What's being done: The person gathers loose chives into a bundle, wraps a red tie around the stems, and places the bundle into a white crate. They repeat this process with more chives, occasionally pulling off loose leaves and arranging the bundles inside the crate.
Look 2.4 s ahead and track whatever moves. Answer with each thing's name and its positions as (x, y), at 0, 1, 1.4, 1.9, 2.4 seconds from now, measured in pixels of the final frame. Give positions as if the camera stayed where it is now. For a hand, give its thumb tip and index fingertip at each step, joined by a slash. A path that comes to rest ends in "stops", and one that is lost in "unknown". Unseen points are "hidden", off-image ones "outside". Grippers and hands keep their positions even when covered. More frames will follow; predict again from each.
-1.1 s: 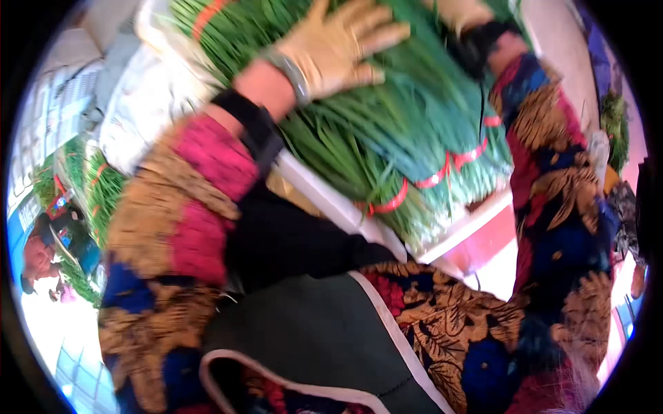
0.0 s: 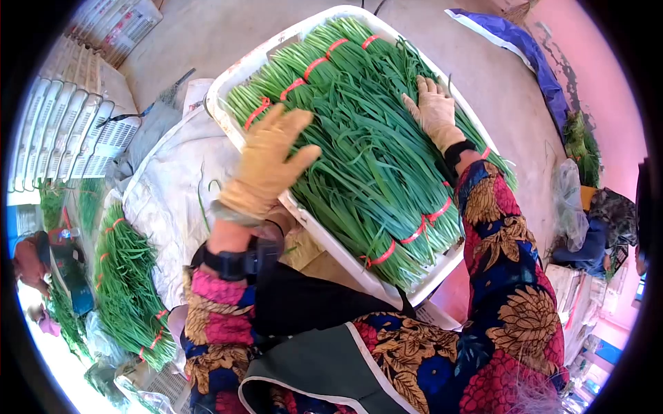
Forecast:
left hand: (313, 151)/(311, 117) (192, 288)/(183, 272) (208, 281)/(200, 264) (183, 318)/(174, 305) (189, 338)/(170, 327)
right hand: (402, 97)/(421, 76) (391, 79)/(405, 57) (394, 71)/(401, 50) (375, 254)/(348, 231) (329, 181)/(317, 154)

